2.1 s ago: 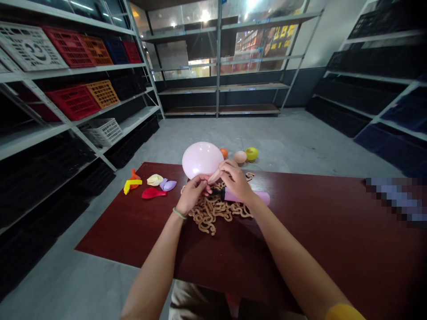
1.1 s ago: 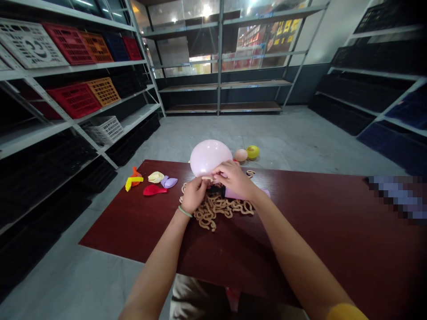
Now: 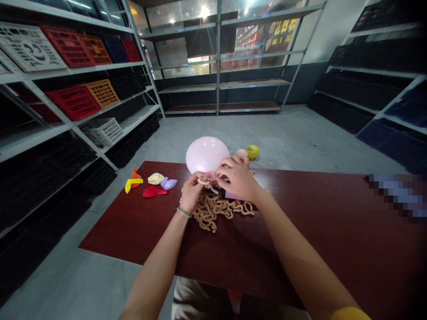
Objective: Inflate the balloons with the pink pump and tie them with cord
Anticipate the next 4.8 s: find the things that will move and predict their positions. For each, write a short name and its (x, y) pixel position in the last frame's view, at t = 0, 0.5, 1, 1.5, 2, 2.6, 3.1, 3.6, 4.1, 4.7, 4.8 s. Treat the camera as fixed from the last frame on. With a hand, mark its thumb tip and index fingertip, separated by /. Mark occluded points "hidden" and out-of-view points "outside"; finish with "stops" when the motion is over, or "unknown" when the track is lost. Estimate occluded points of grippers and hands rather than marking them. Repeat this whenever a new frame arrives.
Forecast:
pale pink balloon: (207, 156) (210, 160) (203, 158) (200, 155) (203, 154) (210, 158) (210, 159) (211, 160) (225, 129) (210, 162) (210, 162)
pink hand pump: (236, 195) (236, 195) (236, 195) (236, 195) (236, 195) (236, 195) (236, 195) (236, 195) (247, 196) (244, 199) (241, 201)
short beige cord: (205, 182) (209, 187) (203, 187) (205, 188) (207, 188) (205, 183) (204, 183) (205, 182) (221, 153) hidden hidden
left hand: (208, 177)/(207, 180) (214, 184)/(209, 182) (207, 182)/(203, 181) (208, 185)/(204, 180) (207, 184)/(205, 183) (206, 179)/(204, 180) (207, 179)/(206, 179) (207, 178)/(206, 178) (217, 186)/(214, 168) (212, 184)/(216, 178) (209, 182)/(213, 176)
right hand: (217, 177)/(217, 178) (212, 179)/(211, 180) (209, 181)/(210, 184) (211, 181)/(208, 180) (212, 181)/(213, 183) (221, 173)/(221, 174) (215, 175)/(216, 176) (221, 173)/(221, 174) (251, 190)/(248, 186) (239, 200)/(235, 189) (238, 200)/(233, 190)

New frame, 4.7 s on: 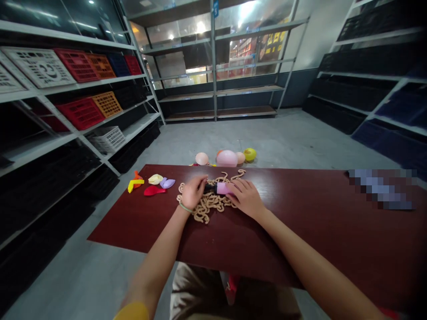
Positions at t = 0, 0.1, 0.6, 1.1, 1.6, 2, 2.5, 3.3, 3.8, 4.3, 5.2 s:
red balloon: (153, 190) (153, 190) (147, 192) (166, 179) (188, 164) (191, 167) (192, 167) (191, 169) (192, 170) (195, 170) (191, 171)
pink hand pump: (226, 188) (224, 190) (209, 196) (200, 203) (221, 187) (226, 182) (223, 182) (225, 182) (225, 183) (224, 183) (221, 184)
left hand: (205, 181)/(208, 176) (202, 179)/(206, 174) (165, 194)/(167, 188) (162, 189)/(165, 186) (191, 166)/(190, 163) (188, 170)/(191, 166) (192, 169)/(190, 165) (198, 170)/(190, 161) (199, 171)/(190, 161) (202, 172)/(194, 161) (198, 170)/(186, 162)
right hand: (229, 195)/(226, 185) (229, 195)/(224, 187) (224, 198)/(218, 185) (216, 203)/(212, 189) (229, 192)/(230, 178) (234, 190)/(234, 177) (233, 191)/(232, 179) (234, 191)/(233, 179) (234, 192)/(232, 178) (233, 192)/(232, 179) (229, 194)/(229, 181)

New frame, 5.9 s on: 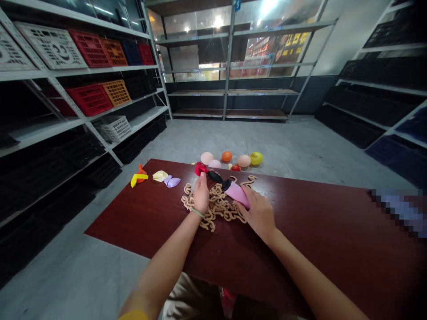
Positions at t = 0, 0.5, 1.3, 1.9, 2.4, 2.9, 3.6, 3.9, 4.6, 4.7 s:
red balloon: (193, 175) (187, 178) (178, 143) (184, 137) (217, 137) (200, 127) (194, 129) (196, 140) (186, 135) (169, 127)
pink hand pump: (236, 193) (228, 194) (232, 192) (234, 190) (244, 189) (242, 188) (240, 189) (236, 190) stops

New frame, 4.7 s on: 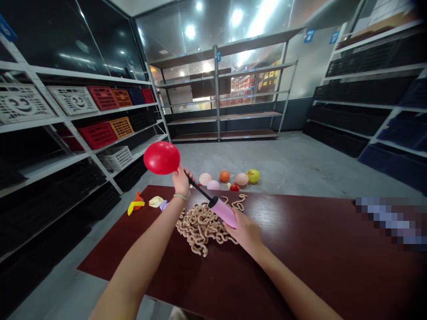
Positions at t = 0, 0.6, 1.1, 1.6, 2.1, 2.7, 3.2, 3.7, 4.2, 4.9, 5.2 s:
red balloon: (162, 158) (156, 169) (182, 176) (177, 179) (179, 180) (169, 176) (159, 183) (203, 182) (208, 185) (212, 187) (217, 181)
pink hand pump: (223, 212) (224, 211) (230, 209) (230, 210) (230, 210) (232, 210) (231, 217) stops
left hand: (183, 165)/(185, 172) (177, 170)/(181, 177) (202, 181)/(205, 188) (196, 181)/(200, 187) (200, 183)/(204, 189) (187, 179)/(192, 185) (178, 190)/(183, 199) (202, 203)/(199, 213) (204, 206)/(201, 212) (204, 205)/(202, 209) (204, 201)/(205, 206)
right hand: (228, 221)/(230, 209) (230, 222)/(230, 210) (236, 219)/(238, 207) (238, 219)/(239, 207) (236, 218)/(237, 207) (236, 218)/(237, 206) (233, 223)/(234, 209) (233, 220)/(232, 205) (226, 214)/(222, 198) (206, 202)/(196, 195) (211, 195)/(200, 191)

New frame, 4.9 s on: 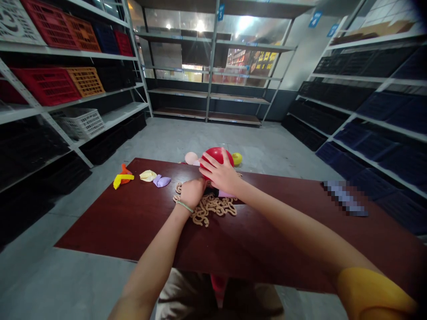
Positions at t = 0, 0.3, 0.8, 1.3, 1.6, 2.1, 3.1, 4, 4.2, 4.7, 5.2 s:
red balloon: (216, 164) (222, 158) (231, 154) (219, 168) (211, 160) (219, 167) (210, 164) (198, 150) (196, 149) (207, 151) (204, 159)
short beige cord: hidden hidden hidden hidden (213, 213) (219, 194) (202, 166) (193, 165) (193, 165) (200, 165) (202, 163)
left hand: (205, 180)/(201, 184) (207, 176)/(206, 182) (209, 175)/(208, 178) (200, 170)/(200, 173) (200, 171)/(199, 173) (200, 173)/(200, 174) (198, 172)/(198, 172) (187, 166)/(188, 169) (186, 166)/(188, 168) (192, 170)/(194, 164) (198, 171)/(199, 162)
right hand: (210, 178)/(200, 170) (216, 171)/(204, 166) (224, 170)/(212, 161) (220, 192)/(211, 184) (213, 215)/(212, 209) (222, 192)/(221, 194) (208, 164)/(207, 165) (200, 167)/(197, 166) (201, 164)/(199, 164) (207, 162)/(206, 162) (204, 156)/(203, 159)

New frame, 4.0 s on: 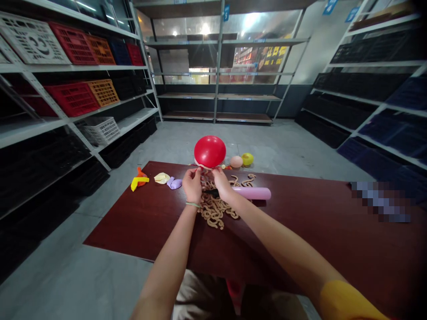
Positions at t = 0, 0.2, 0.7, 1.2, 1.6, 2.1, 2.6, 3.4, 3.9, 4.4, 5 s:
red balloon: (210, 152) (208, 151) (219, 152) (216, 161) (225, 175) (220, 174) (217, 168) (221, 176) (221, 167) (221, 168) (216, 168)
short beige cord: (206, 167) (205, 167) (213, 167) (215, 165) (218, 166) (213, 170) (204, 169) (211, 173) (217, 176) (219, 177) (213, 177)
left hand: (200, 168)/(200, 171) (199, 168)/(200, 170) (205, 172)/(206, 166) (211, 173)/(211, 163) (214, 174)/(217, 174) (215, 173)/(214, 179) (207, 169)/(210, 177) (210, 169)/(213, 178) (220, 174)/(219, 178) (226, 180)/(223, 183) (215, 178)/(213, 178)
right hand: (212, 169)/(209, 168) (214, 166)/(210, 166) (220, 164)/(219, 164) (216, 158)/(216, 161) (220, 155)/(219, 158) (207, 164)/(208, 161) (206, 154)/(200, 154) (215, 170)/(216, 172) (226, 172)/(224, 177) (227, 177)/(222, 177) (221, 181)/(220, 181)

